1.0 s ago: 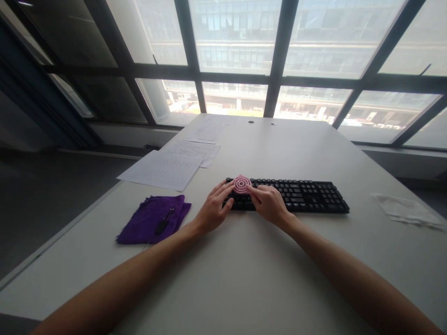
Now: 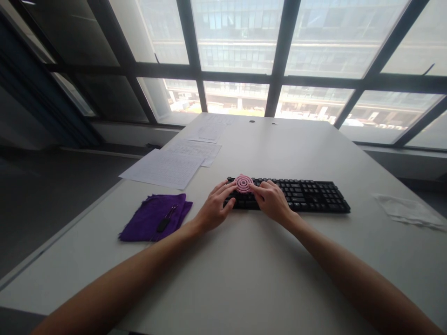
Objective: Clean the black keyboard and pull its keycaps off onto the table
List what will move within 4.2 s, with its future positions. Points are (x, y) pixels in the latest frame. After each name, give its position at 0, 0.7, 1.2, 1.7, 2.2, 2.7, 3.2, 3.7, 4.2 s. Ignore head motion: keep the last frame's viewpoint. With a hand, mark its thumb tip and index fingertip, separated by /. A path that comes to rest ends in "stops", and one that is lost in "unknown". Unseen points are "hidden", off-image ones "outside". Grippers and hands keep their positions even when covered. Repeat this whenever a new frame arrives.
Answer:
pink lollipop-shaped cleaning brush: (243, 183) (243, 183) (242, 188) (242, 187) (241, 189) (240, 191) (245, 187) (250, 192) (252, 189)
right hand: (255, 192)/(247, 186) (256, 191)/(248, 187) (255, 195)/(247, 189) (253, 194)/(247, 188) (251, 194)/(246, 190) (250, 196)/(244, 194) (257, 194)/(249, 190) (263, 199)/(254, 194) (264, 199)/(256, 193)

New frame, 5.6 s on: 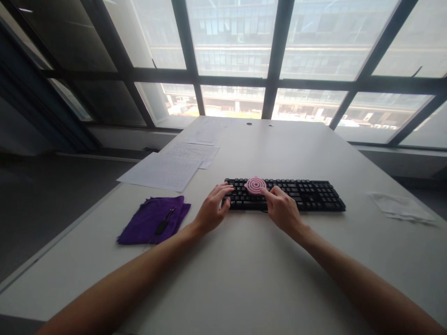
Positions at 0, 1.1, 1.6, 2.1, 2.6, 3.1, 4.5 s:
left hand: (229, 199)/(236, 191) (253, 199)/(257, 182) (258, 201)/(257, 182) (263, 201)/(263, 181) (263, 204)/(265, 185) (259, 207)/(265, 187) (258, 202)/(267, 188)

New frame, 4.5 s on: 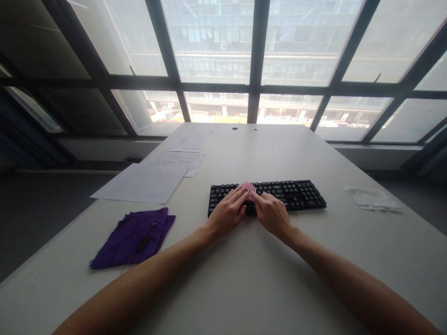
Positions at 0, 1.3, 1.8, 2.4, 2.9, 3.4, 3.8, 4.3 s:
pink lollipop-shaped cleaning brush: (248, 191) (250, 185) (251, 186) (256, 184) (252, 187) (253, 186) (255, 190) (255, 192)
left hand: (245, 207)/(252, 192) (248, 207)/(253, 190) (248, 208)/(253, 190) (253, 212)/(256, 192) (251, 209)/(254, 189) (250, 209)/(256, 189) (252, 211)/(258, 193) (246, 210)/(258, 196)
right hand: (256, 201)/(251, 194) (259, 196)/(255, 188) (260, 196)/(256, 187) (265, 197)/(260, 188) (261, 200)/(256, 189) (261, 202)/(256, 188) (262, 207)/(257, 189) (264, 210)/(258, 189)

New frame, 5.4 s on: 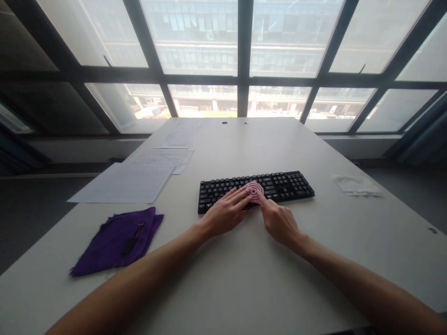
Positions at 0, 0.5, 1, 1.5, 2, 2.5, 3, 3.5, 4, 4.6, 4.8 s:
pink lollipop-shaped cleaning brush: (254, 192) (254, 192) (258, 189) (261, 188) (262, 188) (262, 186) (261, 177) (264, 177) (267, 181) (270, 187) (271, 188)
left hand: (245, 211)/(257, 196) (246, 212)/(257, 195) (245, 211)/(255, 195) (245, 211)/(255, 196) (245, 210)/(255, 196) (255, 199)/(263, 188) (256, 185)/(261, 179) (261, 187)/(267, 178) (261, 194)/(269, 183) (267, 202)/(279, 191) (267, 203)/(279, 191)
right hand: (265, 208)/(259, 190) (263, 207)/(258, 191) (268, 204)/(263, 188) (271, 203)/(266, 187) (271, 202)/(266, 188) (270, 199)/(265, 186) (267, 186)/(263, 178) (271, 187)/(267, 174) (272, 192)/(269, 179) (279, 200)/(272, 189) (280, 201)/(272, 188)

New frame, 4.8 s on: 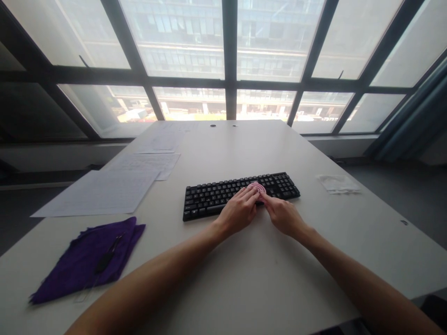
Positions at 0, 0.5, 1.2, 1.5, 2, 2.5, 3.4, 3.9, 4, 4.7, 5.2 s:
pink lollipop-shaped cleaning brush: (257, 191) (256, 190) (255, 188) (265, 184) (275, 188) (273, 186) (266, 177) (268, 176) (269, 177) (284, 178) (287, 180)
left hand: (254, 206)/(265, 194) (253, 206)/(263, 192) (255, 205)/(261, 189) (258, 207)/(267, 190) (259, 210)/(270, 194) (264, 202)/(275, 186) (266, 196)/(268, 181) (266, 197)/(267, 182) (266, 197)/(268, 182) (287, 200)/(287, 178) (291, 203)/(289, 179)
right hand: (266, 203)/(259, 191) (267, 204)/(259, 193) (265, 201)/(258, 189) (272, 198)/(268, 185) (284, 206)/(279, 186) (283, 203)/(277, 186) (276, 191)/(272, 177) (278, 189)/(274, 175) (280, 190)/(275, 176) (292, 189)/(288, 179) (293, 189)/(287, 181)

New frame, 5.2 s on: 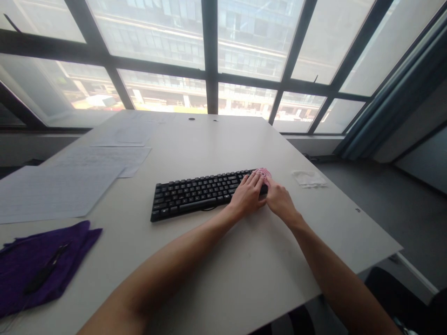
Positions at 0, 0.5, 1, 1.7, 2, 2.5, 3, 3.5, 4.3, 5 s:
pink lollipop-shaped cleaning brush: (263, 176) (266, 180) (266, 179) (269, 177) (268, 179) (266, 180) (262, 174) (261, 175) (248, 174) (260, 176)
left hand: (267, 199)/(266, 176) (267, 201)/(269, 181) (262, 196)/(268, 180) (259, 196)/(264, 179) (260, 196)/(265, 180) (260, 196)/(267, 181) (260, 193)/(264, 176) (261, 194)/(264, 179) (254, 191)/(254, 175) (260, 194)/(264, 180)
right hand: (269, 185)/(264, 177) (269, 190)/(271, 177) (269, 188)/(272, 176) (273, 187)/(273, 175) (273, 191)/(271, 182) (271, 193)/(267, 183) (269, 186)/(268, 172) (266, 185)/(266, 175) (259, 186)/(252, 177) (266, 186)/(263, 178)

